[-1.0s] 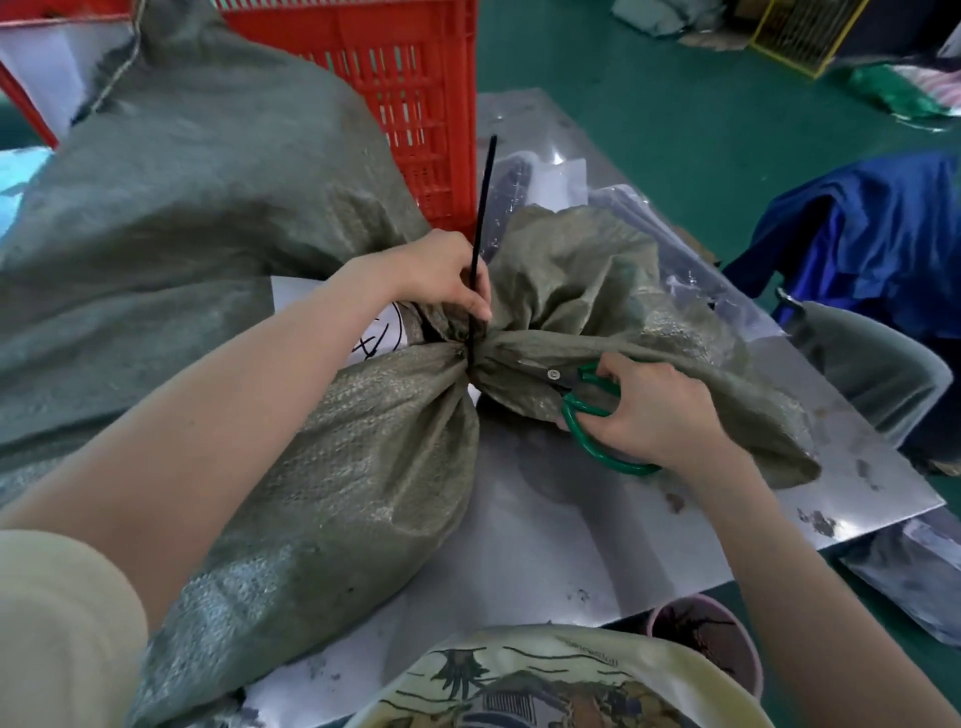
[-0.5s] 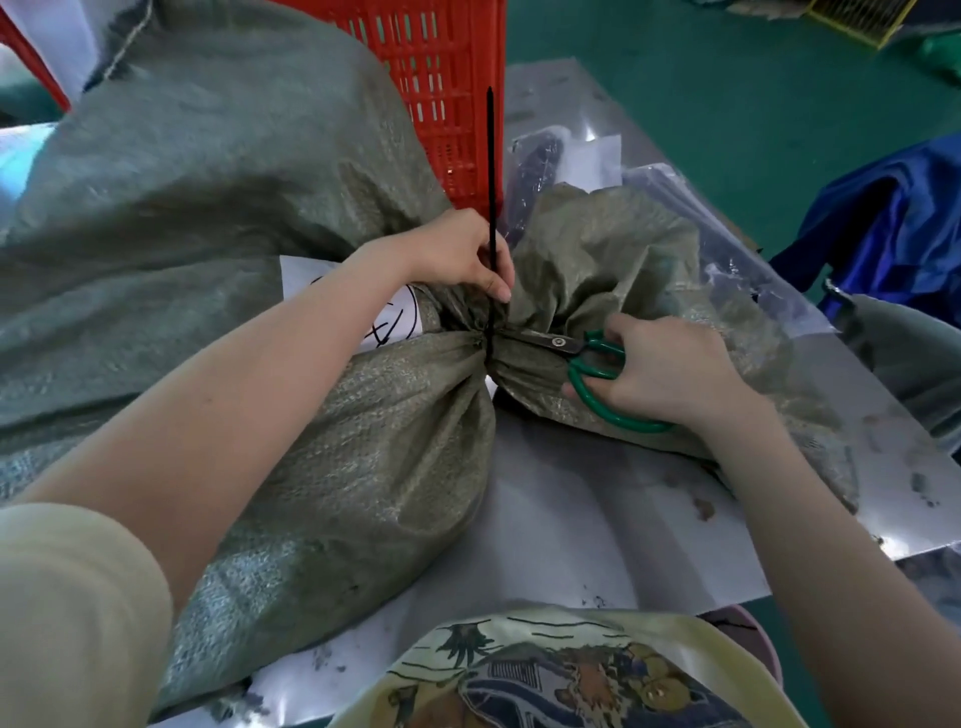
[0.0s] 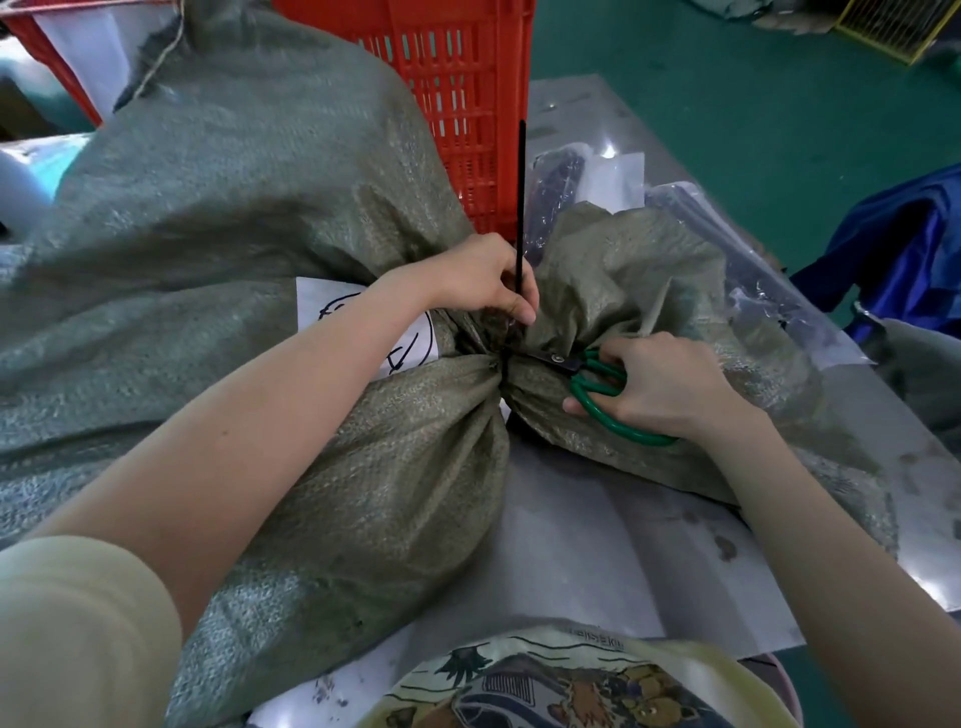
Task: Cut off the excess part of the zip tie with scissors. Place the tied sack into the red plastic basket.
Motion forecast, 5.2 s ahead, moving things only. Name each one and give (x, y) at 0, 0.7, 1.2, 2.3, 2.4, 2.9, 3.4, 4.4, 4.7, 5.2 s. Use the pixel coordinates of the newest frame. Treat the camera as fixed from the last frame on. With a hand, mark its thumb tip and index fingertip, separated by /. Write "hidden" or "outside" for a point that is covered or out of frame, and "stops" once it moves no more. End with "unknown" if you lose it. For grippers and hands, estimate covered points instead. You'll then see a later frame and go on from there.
green-handled scissors: (589, 378) (659, 425) (921, 536) (911, 476) (908, 476) (914, 491) (914, 491) hidden hidden hidden
gray-green woven sack: (278, 323) (278, 323) (278, 323) (468, 312) (451, 313) (379, 311) (280, 331) (377, 209) (335, 170) (208, 33)
black zip tie tail: (520, 225) (588, 222) (905, 410) (886, 505) (886, 505) (886, 505) (886, 505) hidden hidden hidden
left hand: (534, 323)/(536, 310) (603, 305)/(609, 304) (904, 431)/(910, 453) (772, 414)/(782, 403) (758, 380)/(768, 364) (769, 356)/(811, 311) (483, 341)/(461, 341) outside outside outside
right hand: (556, 393)/(605, 372) (638, 414)/(674, 429) (906, 525)/(948, 574) (869, 484)/(942, 493) (868, 483)/(948, 495) (587, 432)/(591, 459) (496, 334)/(477, 346) outside (99, 42)/outside outside

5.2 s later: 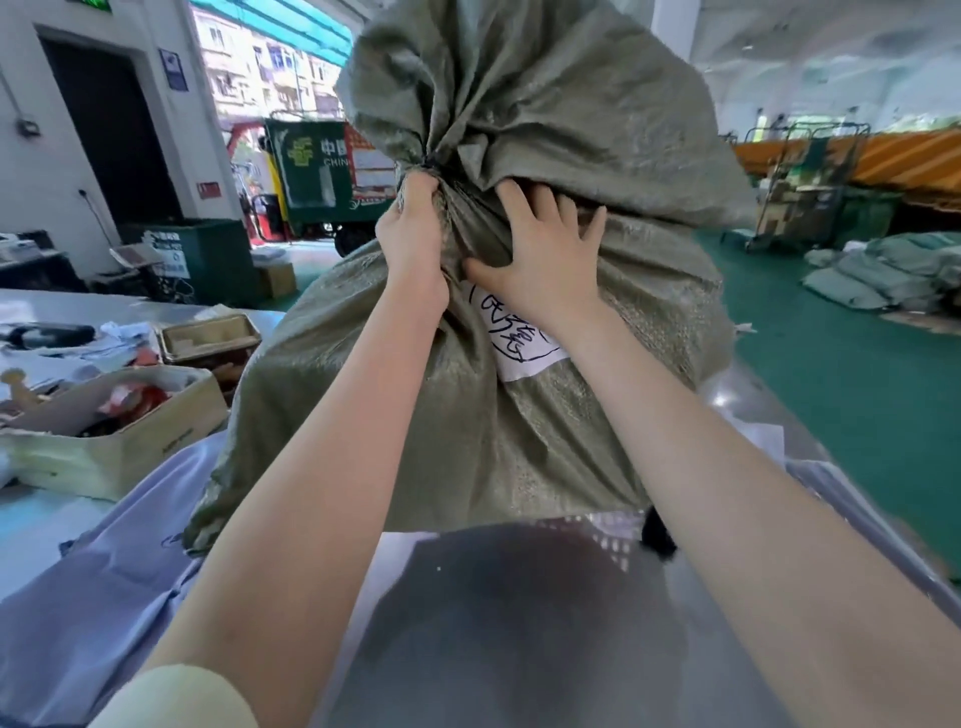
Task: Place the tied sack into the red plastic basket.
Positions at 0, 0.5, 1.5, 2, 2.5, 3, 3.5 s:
gray-green woven sack: (488, 308) (495, 229) (523, 127) (549, 137) (552, 216) (555, 246) (531, 256)
left hand: (438, 185)/(436, 206) (443, 34)/(451, 50) outside outside (527, 122)/(530, 121) (527, 199)/(514, 179) (484, 236)/(482, 225)
right hand: (466, 261)/(496, 184) (491, 125)/(528, 47) outside (568, 8)/outside (564, 137)/(557, 128) (546, 194)/(539, 179) (523, 248)/(508, 236)

